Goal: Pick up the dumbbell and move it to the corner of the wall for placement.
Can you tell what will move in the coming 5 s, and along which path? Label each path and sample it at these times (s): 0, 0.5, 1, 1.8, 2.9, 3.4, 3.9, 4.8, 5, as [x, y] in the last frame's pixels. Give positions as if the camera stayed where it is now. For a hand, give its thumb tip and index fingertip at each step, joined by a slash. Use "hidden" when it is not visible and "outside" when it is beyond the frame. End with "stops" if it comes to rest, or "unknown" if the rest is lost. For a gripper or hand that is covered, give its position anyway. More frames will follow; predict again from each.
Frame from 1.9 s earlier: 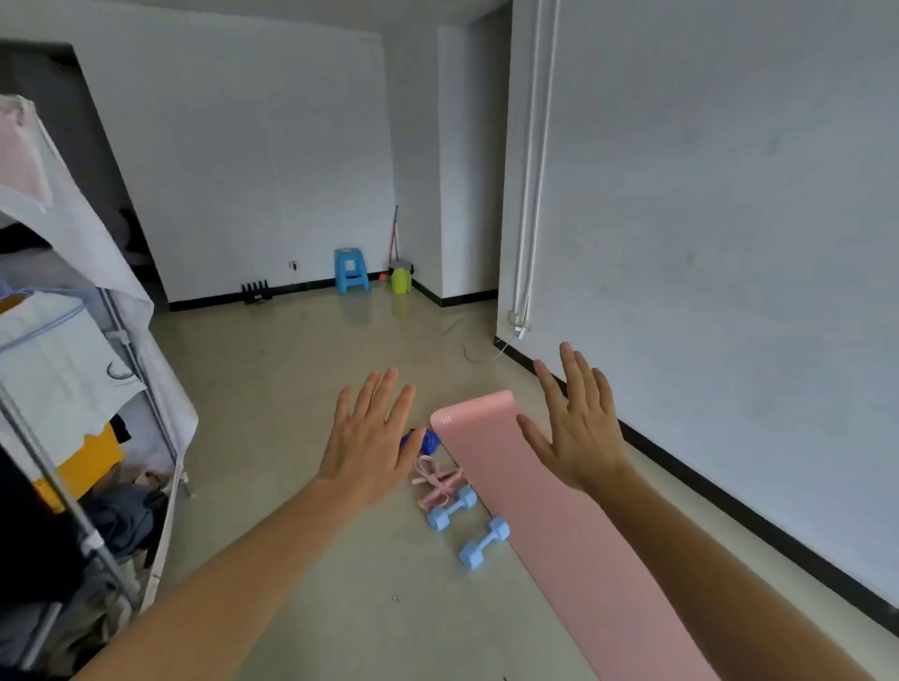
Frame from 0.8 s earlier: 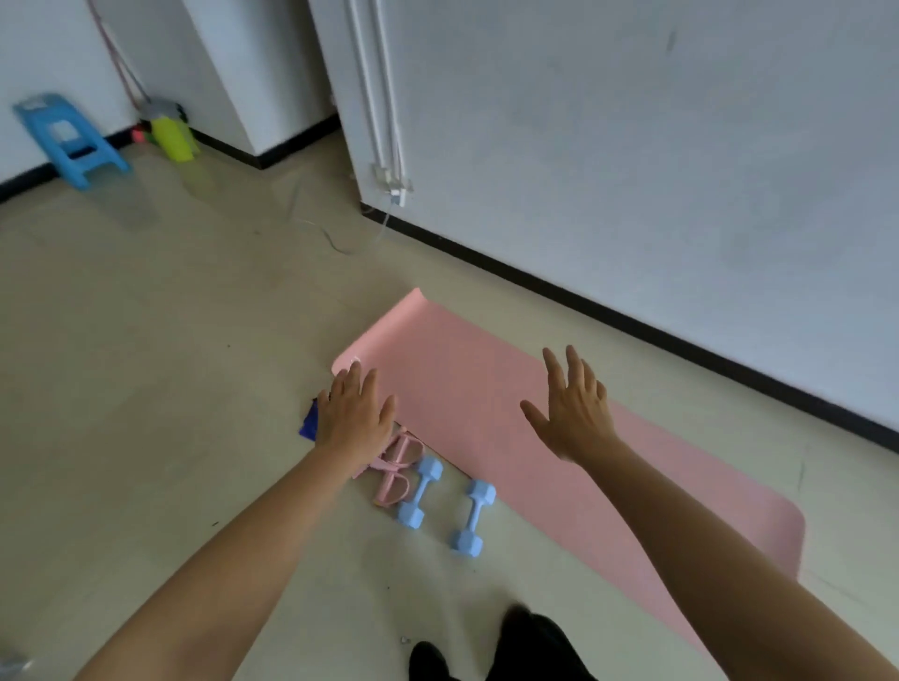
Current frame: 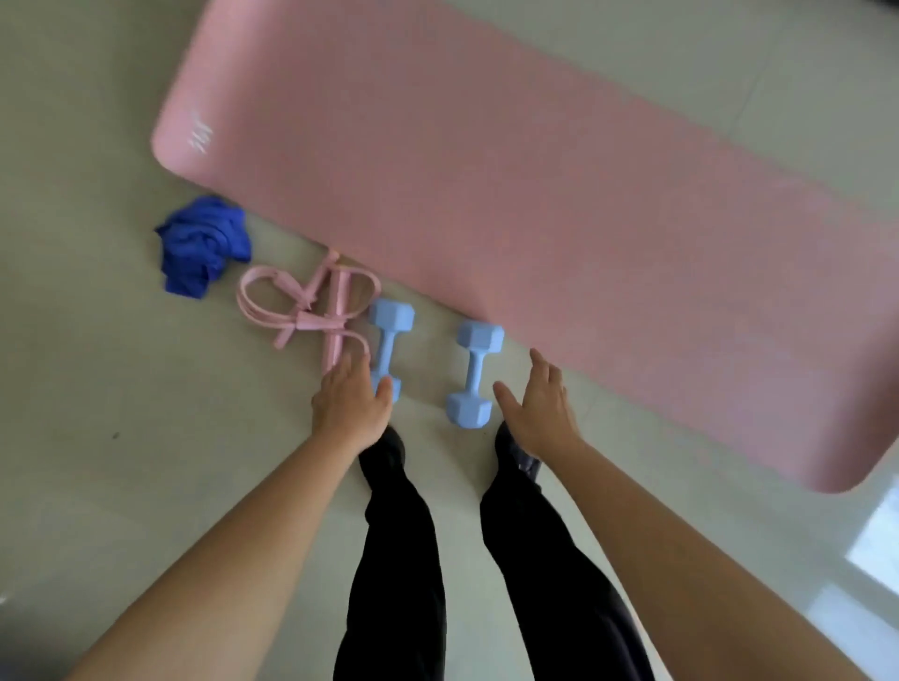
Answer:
light blue dumbbell: [385, 351] [385, 353] [381, 370] outside hidden hidden hidden outside outside
light blue dumbbell: [475, 374] [474, 378] [485, 394] outside hidden hidden hidden outside outside
left hand: [384, 377]/[365, 358] [398, 357]/[380, 351] [387, 360]/[375, 359] outside unknown
right hand: [498, 384]/[536, 350] [460, 375]/[474, 372] [467, 379]/[470, 385] outside unknown

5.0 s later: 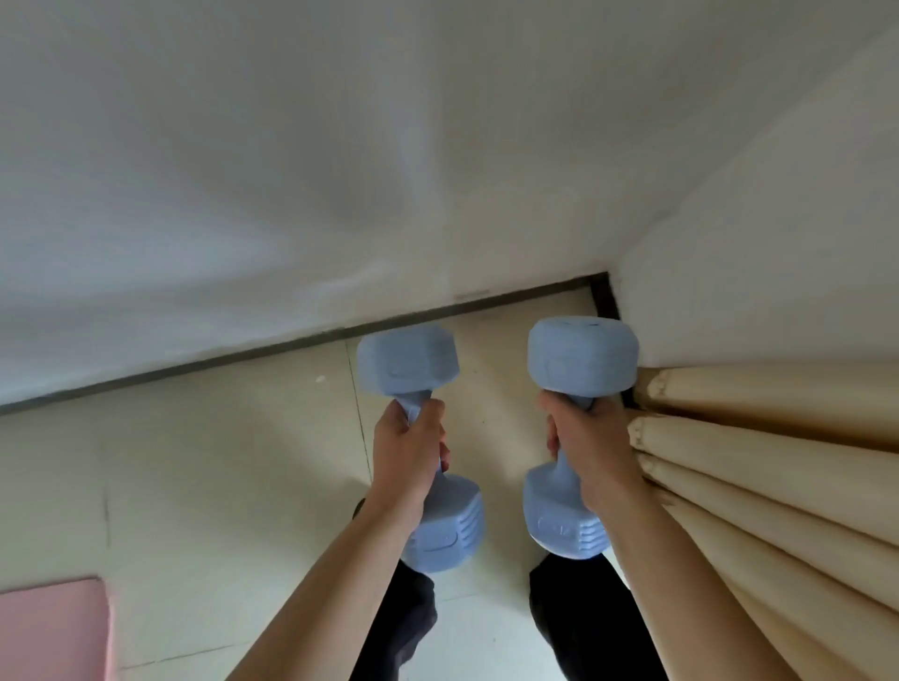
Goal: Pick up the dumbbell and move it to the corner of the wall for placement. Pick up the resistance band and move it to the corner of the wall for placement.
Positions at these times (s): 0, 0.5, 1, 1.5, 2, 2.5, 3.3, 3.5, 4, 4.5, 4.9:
light blue dumbbell: [424, 447] [437, 398] [433, 377] [430, 380] [426, 363] stops
light blue dumbbell: [575, 437] [497, 396] [479, 368] [476, 370] [473, 359] stops
left hand: [439, 408]/[436, 420] [443, 381]/[445, 387] [438, 362]/[442, 366] [434, 359]/[432, 362] [364, 330]/[341, 294] unknown
right hand: [541, 401]/[555, 424] [478, 375]/[483, 382] [464, 353]/[463, 355] [457, 356]/[463, 357] [463, 310]/[498, 270] unknown

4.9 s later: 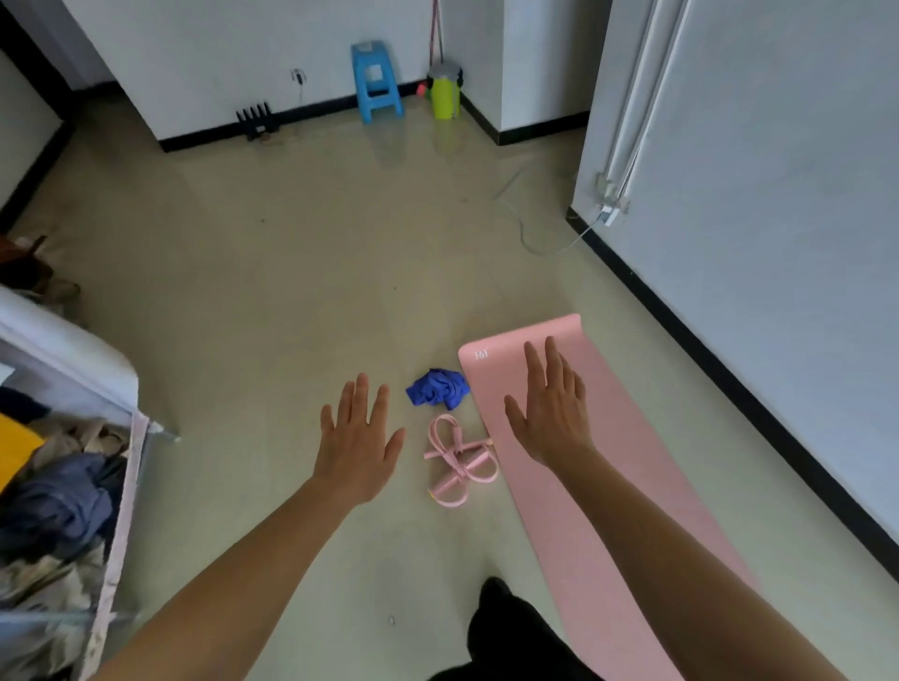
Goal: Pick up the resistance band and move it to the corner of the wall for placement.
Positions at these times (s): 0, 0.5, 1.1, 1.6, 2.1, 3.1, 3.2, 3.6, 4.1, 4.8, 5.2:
pink pedal resistance band: [459, 462] [459, 462] [459, 462] [453, 456] [448, 457] [536, 354] [545, 372] [625, 646] outside hidden hidden
left hand: [399, 424]/[378, 385] [398, 324]/[397, 317] [431, 418]/[440, 405] [435, 454]/[429, 450] [431, 444]/[425, 447] [491, 309]/[483, 319] [496, 313]/[487, 323] [549, 492]/[543, 495] outside unknown
right hand: [510, 402]/[535, 351] [469, 326]/[493, 293] [449, 443]/[468, 430] [455, 484]/[470, 467] [443, 477]/[454, 476] [508, 375]/[537, 380] [505, 393]/[539, 400] outside unknown

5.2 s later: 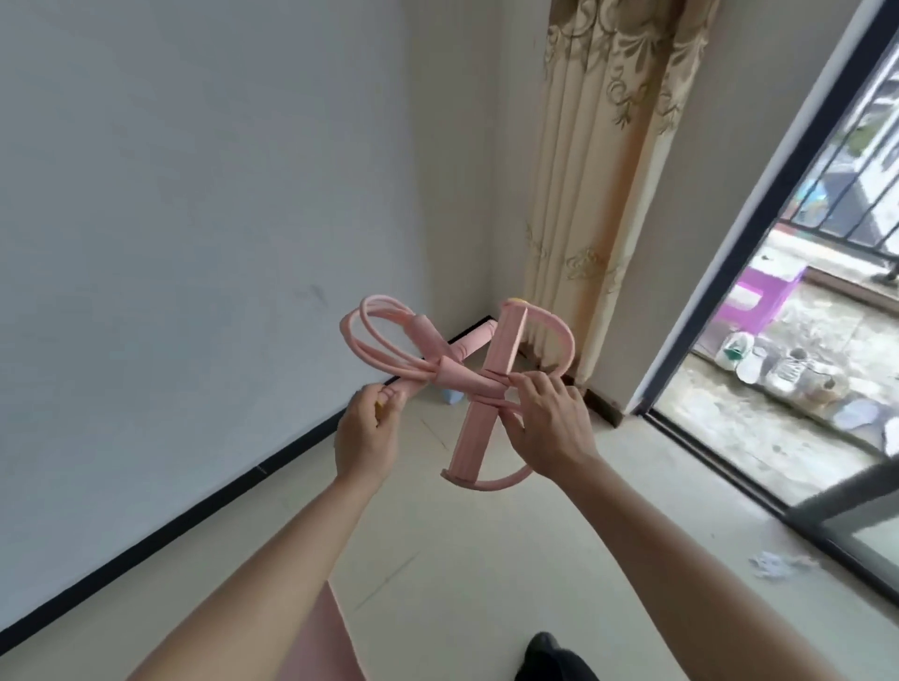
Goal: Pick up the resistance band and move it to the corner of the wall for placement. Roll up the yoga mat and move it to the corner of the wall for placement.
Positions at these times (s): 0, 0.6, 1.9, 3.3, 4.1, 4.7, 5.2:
pink pedal resistance band: [461, 376] [394, 331] [413, 431] [427, 278] hidden hidden hidden
left hand: [394, 392]/[392, 405] [350, 314]/[356, 325] [417, 432]/[417, 430] [127, 374]/outside unknown
right hand: [504, 410]/[513, 383] [409, 295]/[414, 289] [433, 402]/[425, 395] [148, 254]/[97, 187] unknown

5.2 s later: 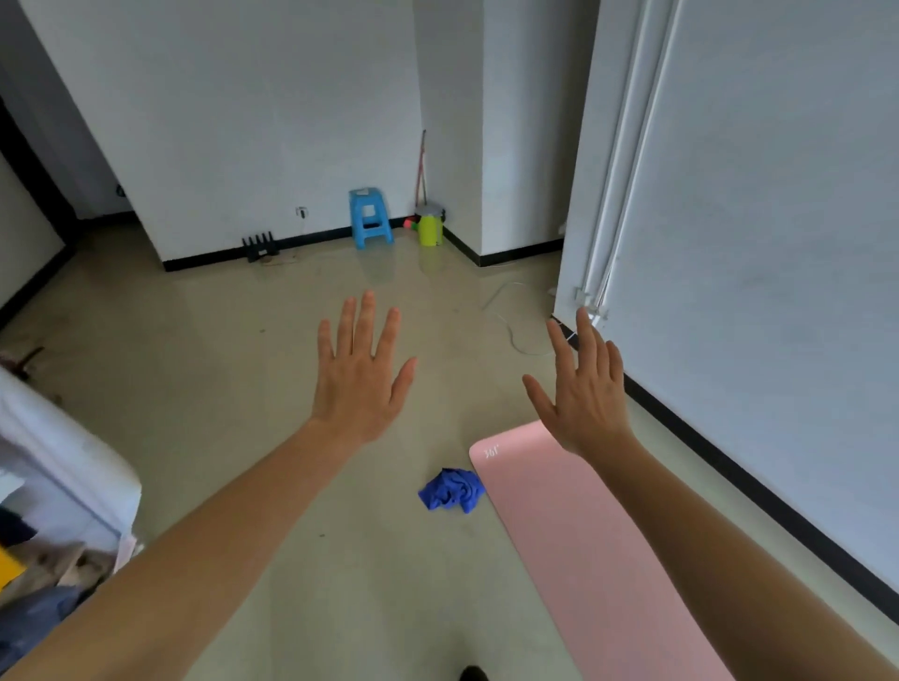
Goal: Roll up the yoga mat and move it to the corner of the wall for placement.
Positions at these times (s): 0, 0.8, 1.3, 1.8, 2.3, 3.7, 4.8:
pink yoga mat: [597, 569] [597, 569] [597, 569] [597, 569] [597, 569] [545, 471] [570, 503]
left hand: [409, 361]/[389, 315] [417, 265]/[413, 251] [483, 294]/[487, 286] [506, 366]/[510, 358] [499, 416]/[498, 414] [532, 460]/[536, 458] [579, 495]/[576, 486]
right hand: [530, 375]/[558, 325] [485, 290]/[504, 269] [537, 326]/[563, 317] [531, 398]/[550, 394] [513, 441]/[529, 436] [552, 473]/[551, 481] [554, 507]/[571, 522]

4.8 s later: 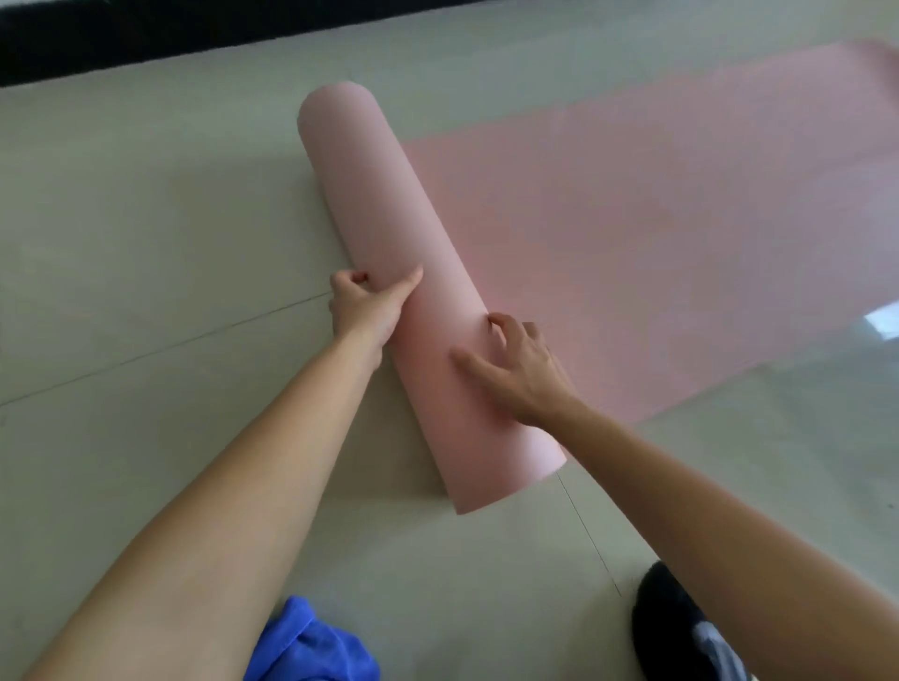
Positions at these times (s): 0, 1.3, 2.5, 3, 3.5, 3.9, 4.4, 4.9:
pink yoga mat: [435, 302] [496, 298] [616, 270] [627, 262] [645, 245] [666, 249] [717, 239] [713, 238]
left hand: [420, 264]/[371, 274] [574, 174]/[550, 213] [733, 173]/[731, 155] [789, 165]/[768, 149] [838, 148]/[834, 138] outside/[885, 158] outside outside
right hand: [459, 349]/[489, 315] [604, 294]/[673, 257] [724, 278]/[817, 225] [832, 222]/[881, 200] [862, 220]/outside [879, 211]/outside outside outside

